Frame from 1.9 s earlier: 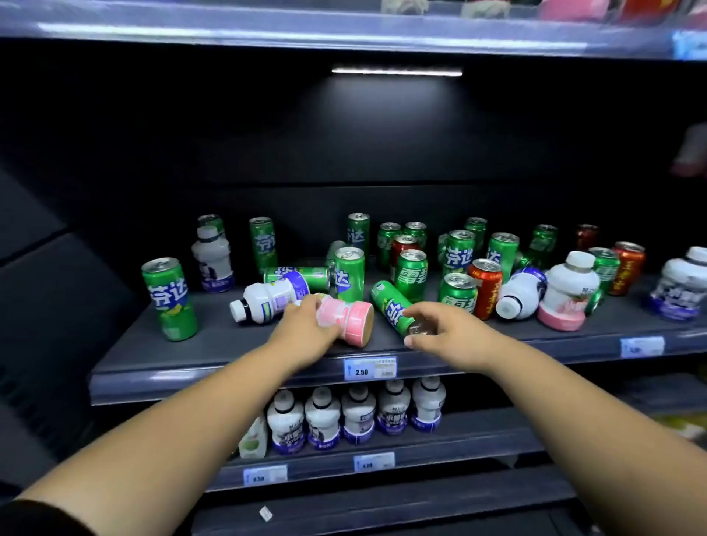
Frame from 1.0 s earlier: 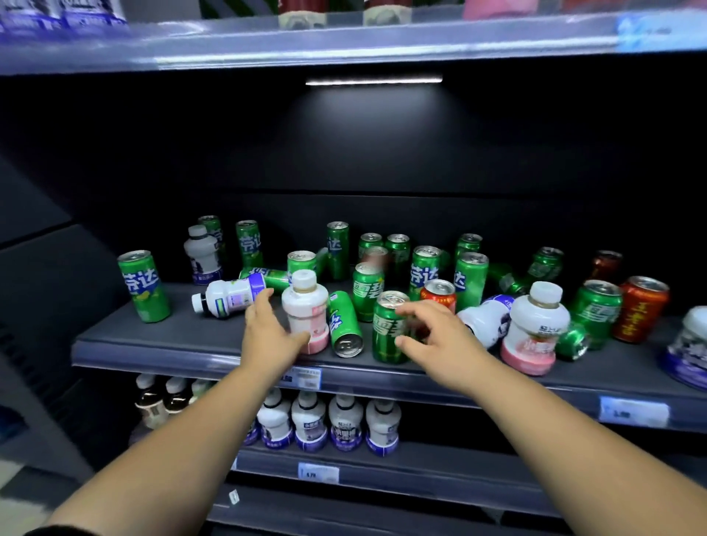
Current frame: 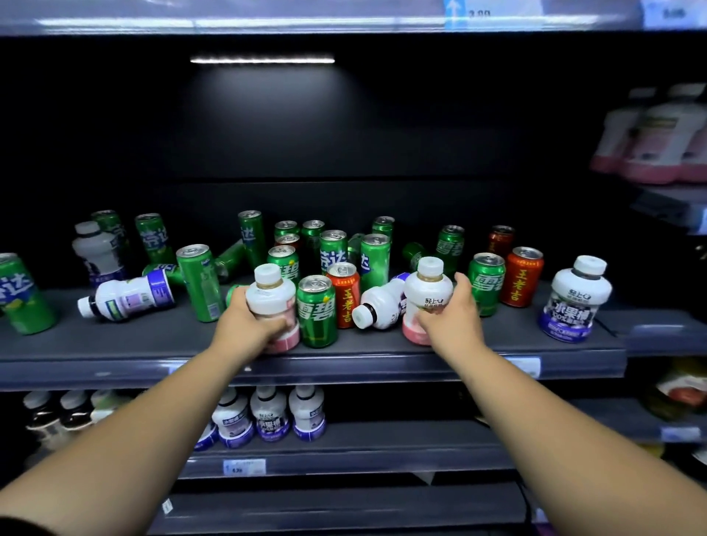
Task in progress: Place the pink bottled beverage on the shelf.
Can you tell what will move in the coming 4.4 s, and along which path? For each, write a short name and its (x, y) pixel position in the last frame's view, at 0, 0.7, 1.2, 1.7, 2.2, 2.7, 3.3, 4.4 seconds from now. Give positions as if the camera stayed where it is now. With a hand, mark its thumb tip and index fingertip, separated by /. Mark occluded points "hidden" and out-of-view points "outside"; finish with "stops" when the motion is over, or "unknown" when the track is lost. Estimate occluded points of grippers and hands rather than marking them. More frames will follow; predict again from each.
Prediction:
pink and white peach drink bottle: (272, 308) (273, 308) (270, 285) (283, 278) (446, 252) outside outside outside
pink and white peach drink bottle: (428, 301) (420, 301) (398, 276) (389, 273) (600, 278) outside outside outside
left hand: (288, 324)/(261, 292) (295, 329)/(264, 300) (290, 313)/(267, 279) (313, 323)/(309, 280) (489, 289)/(443, 237) outside outside outside
right hand: (420, 314)/(453, 278) (402, 314)/(436, 286) (376, 292)/(413, 257) (361, 293)/(410, 248) (551, 296)/(638, 252) outside outside outside

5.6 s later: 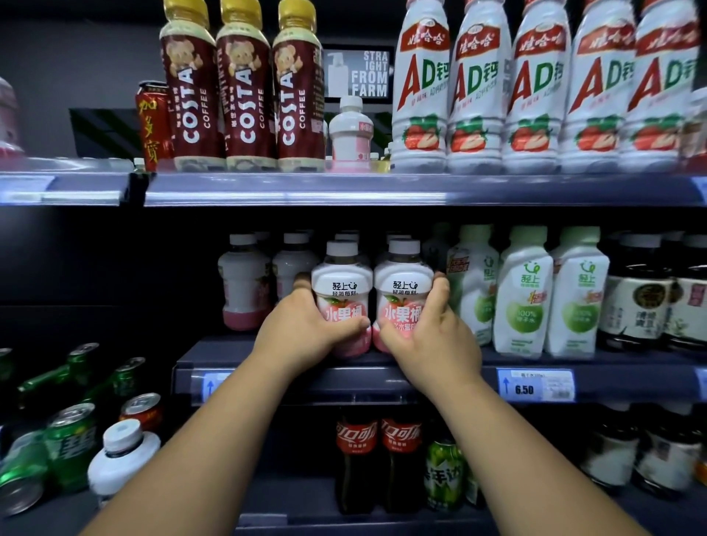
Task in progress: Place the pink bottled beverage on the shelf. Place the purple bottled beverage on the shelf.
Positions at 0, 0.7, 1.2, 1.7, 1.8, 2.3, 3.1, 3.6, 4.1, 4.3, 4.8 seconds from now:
left hand: (371, 323)/(322, 301) (363, 323)/(322, 301) (365, 319)/(312, 300) (342, 321)/(296, 295) (344, 324)/(304, 318) (308, 356)/(293, 331) outside outside outside outside outside
right hand: (383, 315)/(444, 271) (383, 320)/(443, 273) (383, 321)/(443, 274) (374, 329)/(439, 274) (375, 330)/(439, 272) (346, 375)/(365, 308) outside/(16, 504) outside outside outside outside

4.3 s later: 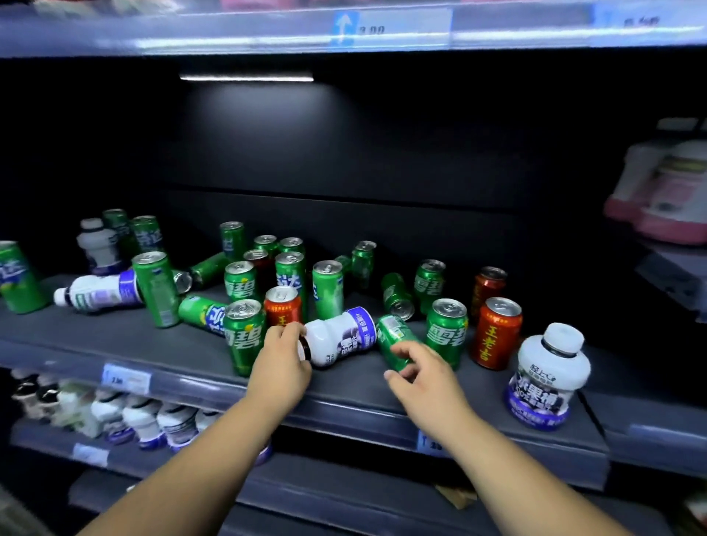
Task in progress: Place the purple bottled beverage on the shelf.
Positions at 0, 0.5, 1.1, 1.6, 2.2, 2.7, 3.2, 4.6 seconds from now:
purple and white grape drink bottle: (336, 337) (362, 349) (376, 352) (371, 350) (302, 276) outside outside outside
purple and white grape drink bottle: (548, 376) (548, 376) (552, 379) (448, 366) (380, 282) outside outside outside
left hand: (302, 364)/(304, 334) (364, 341)/(366, 319) (397, 365)/(380, 312) (396, 387)/(356, 336) (331, 306)/(304, 273) outside outside outside
right hand: (387, 374)/(388, 353) (429, 389)/(434, 369) (534, 412)/(568, 373) (431, 396)/(452, 354) (365, 312)/(387, 286) outside/(10, 198) outside outside

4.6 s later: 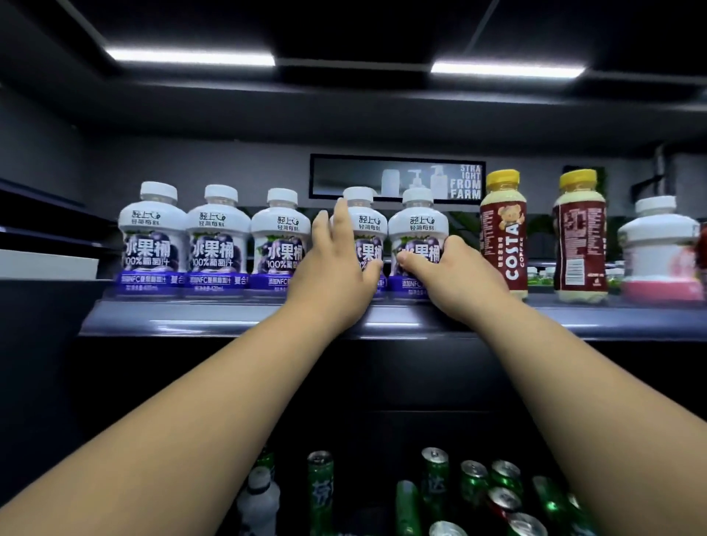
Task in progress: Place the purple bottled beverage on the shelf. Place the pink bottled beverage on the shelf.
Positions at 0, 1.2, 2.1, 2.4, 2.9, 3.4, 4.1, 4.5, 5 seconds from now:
purple and white grape drink bottle: (358, 243) (340, 242) stops
purple and white grape drink bottle: (418, 243) (399, 244) stops
pink and white peach drink bottle: (659, 250) (659, 250) (659, 250) (659, 250) (659, 250) (659, 250) (667, 251) (676, 250) (692, 251)
left hand: (380, 261)/(339, 197) (377, 269)/(365, 206) (367, 270)/(355, 204) (373, 275)/(358, 220) (608, 292)/(583, 243) outside/(699, 214) (698, 269)/(666, 206) outside/(659, 203) outside/(671, 202)
right hand: (398, 249)/(436, 254) (381, 263)/(428, 257) (376, 268)/(438, 214) (405, 257)/(437, 216) (618, 298)/(625, 258) outside outside outside outside

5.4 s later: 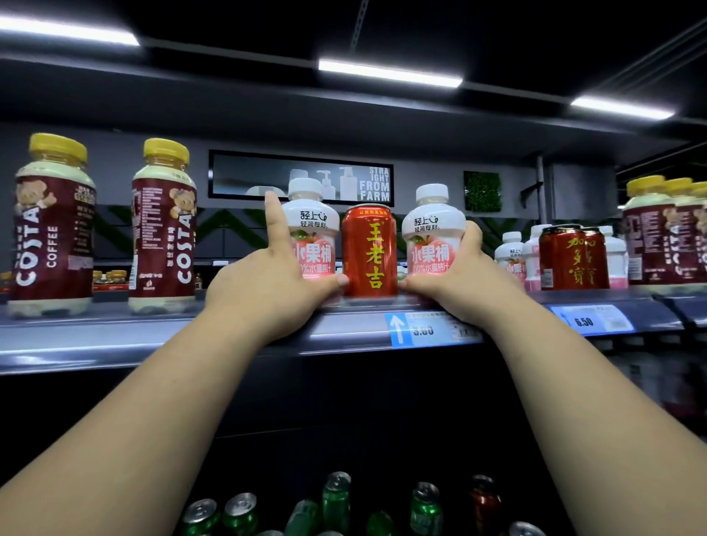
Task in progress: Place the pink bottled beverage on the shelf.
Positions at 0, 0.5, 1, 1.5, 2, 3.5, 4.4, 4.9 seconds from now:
pink and white peach drink bottle: (307, 243) (286, 199) (296, 237) (196, 364) outside (652, 399) (663, 398) (688, 401)
pink and white peach drink bottle: (433, 242) (465, 217) (470, 219) (459, 383) outside outside (682, 392) (682, 392)
left hand: (347, 272)/(269, 184) (332, 245)/(237, 165) (332, 282)/(263, 187) (206, 484)/(221, 385) unknown
right hand: (400, 280)/(462, 226) (419, 253)/(509, 191) (434, 249)/(471, 216) (404, 506)/(455, 388) unknown

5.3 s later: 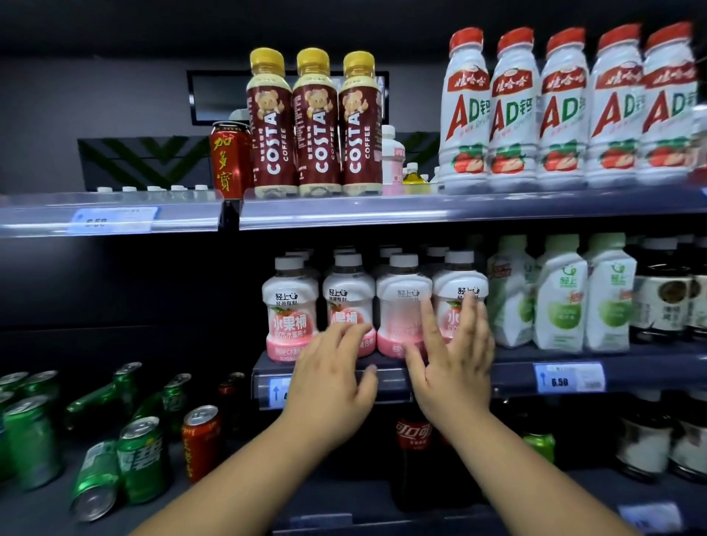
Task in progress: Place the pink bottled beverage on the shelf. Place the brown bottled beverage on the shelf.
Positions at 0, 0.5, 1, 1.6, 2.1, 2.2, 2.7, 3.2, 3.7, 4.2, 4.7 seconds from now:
pink and white peach drink bottle: (291, 309) (294, 307) (272, 309) (273, 310) (276, 310) (274, 310) (294, 310) stops
pink and white peach drink bottle: (349, 304) (349, 304) (337, 307) (330, 309) (334, 310) (333, 310) (349, 308) (349, 308) (349, 308) (349, 308) hidden
left hand: (374, 367)/(367, 326) (326, 332)/(302, 280) (297, 339)/(257, 303) (291, 337)/(261, 299) (295, 341)/(265, 299) (294, 340)/(266, 299) (315, 338)/(282, 308) (373, 409)/(360, 353) (362, 403)/(350, 336) (209, 383)/(215, 328) outside
right hand: (409, 345)/(429, 297) (360, 380)/(365, 326) (328, 343)/(360, 286) (320, 328)/(366, 285) (302, 339)/(363, 299) (309, 343)/(365, 289) (374, 373)/(389, 319) (389, 406)/(413, 328) (385, 405)/(412, 332) (248, 391)/(270, 326) outside

